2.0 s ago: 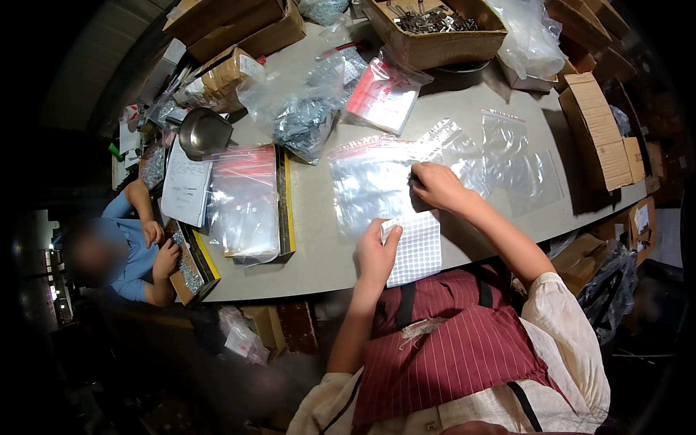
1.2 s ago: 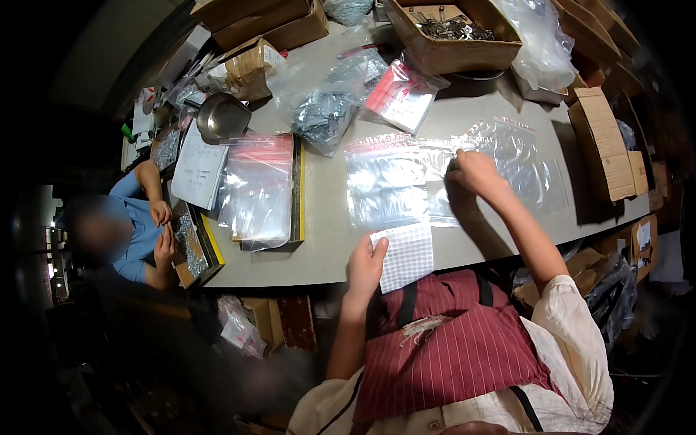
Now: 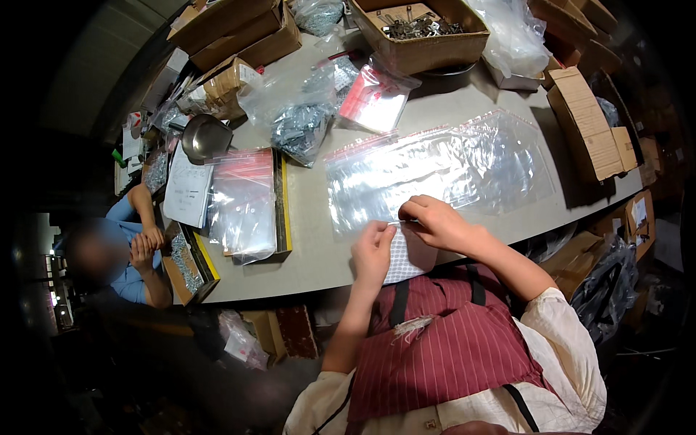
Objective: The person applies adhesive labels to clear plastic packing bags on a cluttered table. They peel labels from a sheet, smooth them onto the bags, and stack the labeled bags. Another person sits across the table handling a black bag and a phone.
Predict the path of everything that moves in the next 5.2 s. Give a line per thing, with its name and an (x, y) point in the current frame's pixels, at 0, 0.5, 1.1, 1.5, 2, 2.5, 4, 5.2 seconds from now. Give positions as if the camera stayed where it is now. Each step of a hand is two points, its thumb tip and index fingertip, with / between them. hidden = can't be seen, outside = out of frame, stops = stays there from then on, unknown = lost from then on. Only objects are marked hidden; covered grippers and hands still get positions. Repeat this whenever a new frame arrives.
white label sheet: (408, 252) (404, 256) (407, 251) (406, 248) (407, 252) (404, 255) (385, 256) (371, 258)
large clear zip bag: (419, 174) (419, 174) (408, 179) (411, 175) (405, 176) (405, 176) hidden hidden
left hand: (391, 228)/(388, 233) (386, 229)/(386, 236) (381, 231)/(382, 233) (382, 226)/(380, 227) (388, 225)/(386, 230) (386, 227)/(385, 231) (351, 239)/(354, 239) (336, 246)/(339, 244)
right hand: (410, 226)/(408, 217) (404, 233)/(400, 223) (433, 166)/(433, 156) (437, 158)/(441, 147) (401, 225)/(398, 215) (400, 228)/(394, 219) (406, 168)/(408, 160) (414, 168)/(418, 152)

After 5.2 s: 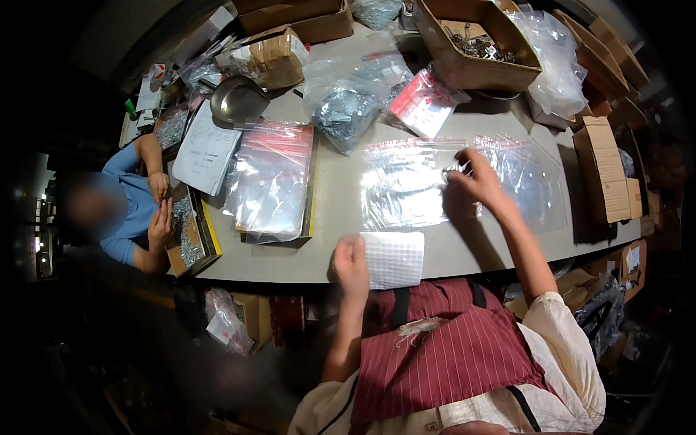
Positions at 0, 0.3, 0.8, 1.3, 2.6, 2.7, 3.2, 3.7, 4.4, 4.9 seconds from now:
white label sheet: (393, 259) (399, 258) (408, 262) (407, 262) (409, 264) (408, 265) (409, 267) (406, 261) (397, 265) (396, 262)
left hand: (360, 240)/(362, 239) (371, 238)/(372, 234) (398, 250)/(393, 239) (397, 247)/(397, 231) (403, 249)/(405, 239) (403, 251)/(402, 239) (398, 249)/(399, 241) (391, 246)/(389, 241) (382, 243)/(378, 238) (380, 240)/(375, 237)
right hand: (449, 179)/(454, 163) (415, 243)/(415, 237) (420, 240)/(412, 233) (419, 245)/(414, 227) (421, 254)/(413, 236) (419, 256)/(412, 239) (418, 254)/(414, 242) (423, 245)/(422, 237) (432, 253)/(415, 240) (416, 179)/(424, 172)

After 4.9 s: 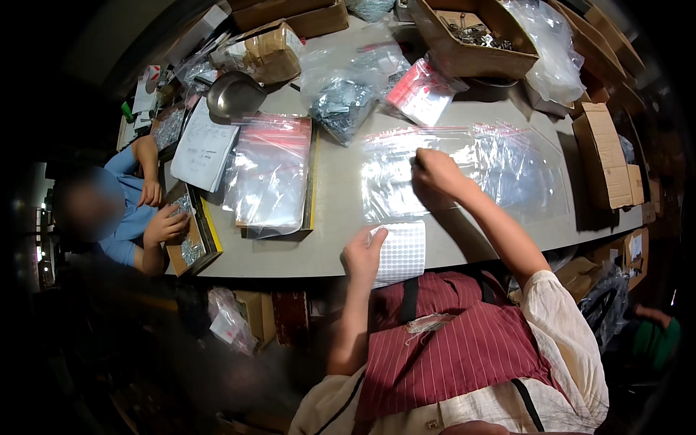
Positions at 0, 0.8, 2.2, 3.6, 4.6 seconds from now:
white label sheet: (399, 252) (401, 248) (396, 254) (400, 251) (418, 244)
bunch of large clear zip bags: (518, 172) (518, 172) (518, 172) (518, 172) (492, 169)
large clear zip bag: (405, 174) (442, 173) (455, 174) (455, 174) hidden
left hand: (382, 231)/(377, 228) (382, 231)/(379, 228) (380, 234)/(382, 229) (382, 234)/(382, 229) (410, 221)/(405, 215)
right hand: (417, 168)/(424, 162) (451, 158)/(455, 150) (410, 237)/(405, 226) (391, 181)/(387, 169) (528, 178)/(547, 169)

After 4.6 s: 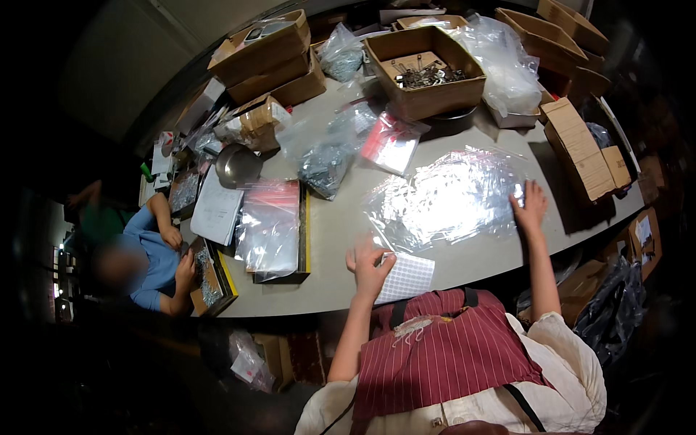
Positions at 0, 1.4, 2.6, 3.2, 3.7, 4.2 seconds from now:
white label sheet: (406, 277) (399, 277) (398, 276) (404, 269) (365, 293) (348, 300)
bunch of large clear zip bags: (462, 196) (424, 210) (424, 214) (420, 223) (425, 236) (434, 247)
left hand: (395, 258)/(391, 254) (376, 262)/(373, 256) (378, 260)/(373, 257) (389, 246)/(384, 244) (336, 293)/(336, 286) (319, 302)/(318, 294)
right hand: (511, 195)/(529, 181) (464, 221)/(480, 195) (431, 175)/(430, 153) (404, 212)/(396, 185) (428, 220)/(394, 187) (439, 224)/(433, 217)

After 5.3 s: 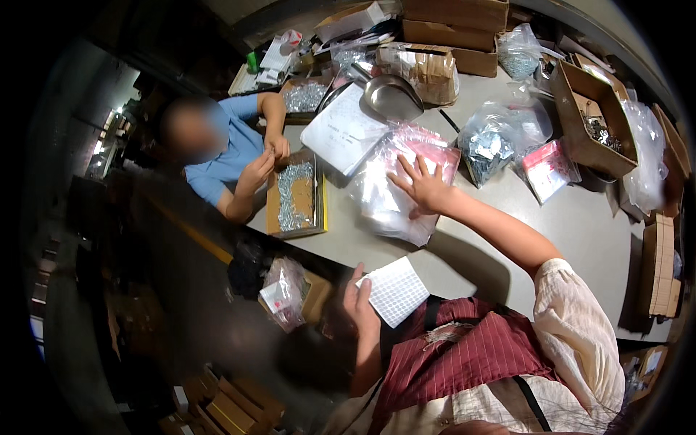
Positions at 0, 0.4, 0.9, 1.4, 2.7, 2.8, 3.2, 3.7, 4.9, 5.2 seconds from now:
white label sheet: (394, 290) (417, 286) (442, 270) (490, 233) (471, 218) stops
bunch of large clear zip bags: (402, 185) (409, 175) (405, 170) stops
red-printed packet of small zip bags: (548, 170) (548, 170) (548, 170) (539, 168) (573, 238) (554, 241) (549, 238) (546, 232) stops
left hand: (366, 282)/(363, 269) (401, 268)/(403, 260) (434, 244)/(433, 241) (484, 201)/(486, 195) (524, 248)/(519, 213) (528, 251)/(525, 213) (529, 240)/(532, 223) stops
right hand: (416, 215)/(390, 171) (427, 219)/(396, 187) (472, 190)/(466, 181) (565, 179)/(573, 166) (573, 256)/(571, 253) (570, 268)/(566, 265) (559, 253)/(559, 238) (554, 240)/(558, 233) (551, 248)/(553, 240) (551, 251)/(553, 241)

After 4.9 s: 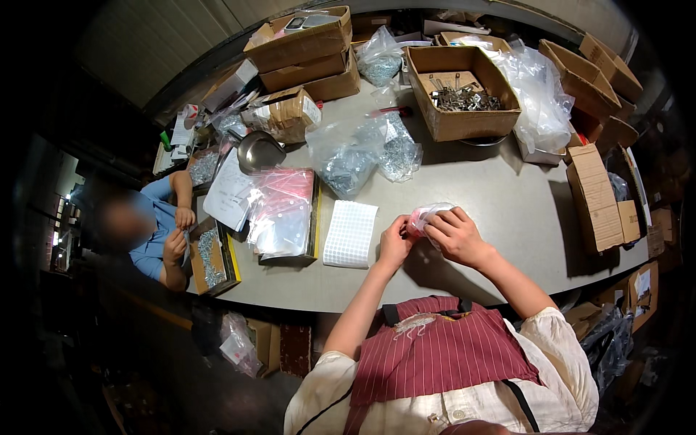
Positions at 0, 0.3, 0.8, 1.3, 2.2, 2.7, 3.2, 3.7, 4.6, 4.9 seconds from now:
white label sheet: (350, 234) (350, 234) (350, 234) (350, 234) (343, 232) (363, 256) (359, 251) (322, 286) (402, 298) (399, 301)
red-printed packet of small zip bags: (428, 222) (427, 221) (428, 220) (445, 214) (420, 192) stops
stack of small red-topped zip bags: hidden hidden hidden hidden (462, 247) (387, 247) (400, 242) (381, 243) (390, 240) (390, 240)
left hand: (419, 233)/(415, 220) (420, 234)/(415, 221) (423, 232)/(417, 220) (428, 231)/(426, 220) (353, 220)/(327, 208) (325, 266)/(317, 259) (352, 234)/(340, 231) (317, 297)/(309, 288) (389, 280)/(388, 275) (387, 280)/(385, 275)
right hand: (432, 236)/(429, 228) (434, 238)/(428, 229) (438, 230)/(434, 220) (463, 198)/(457, 186) (489, 220)/(486, 203) (405, 217)/(403, 212) (416, 203)/(413, 197) (384, 242)/(370, 223) (404, 281)/(401, 268) (405, 277)/(401, 270)

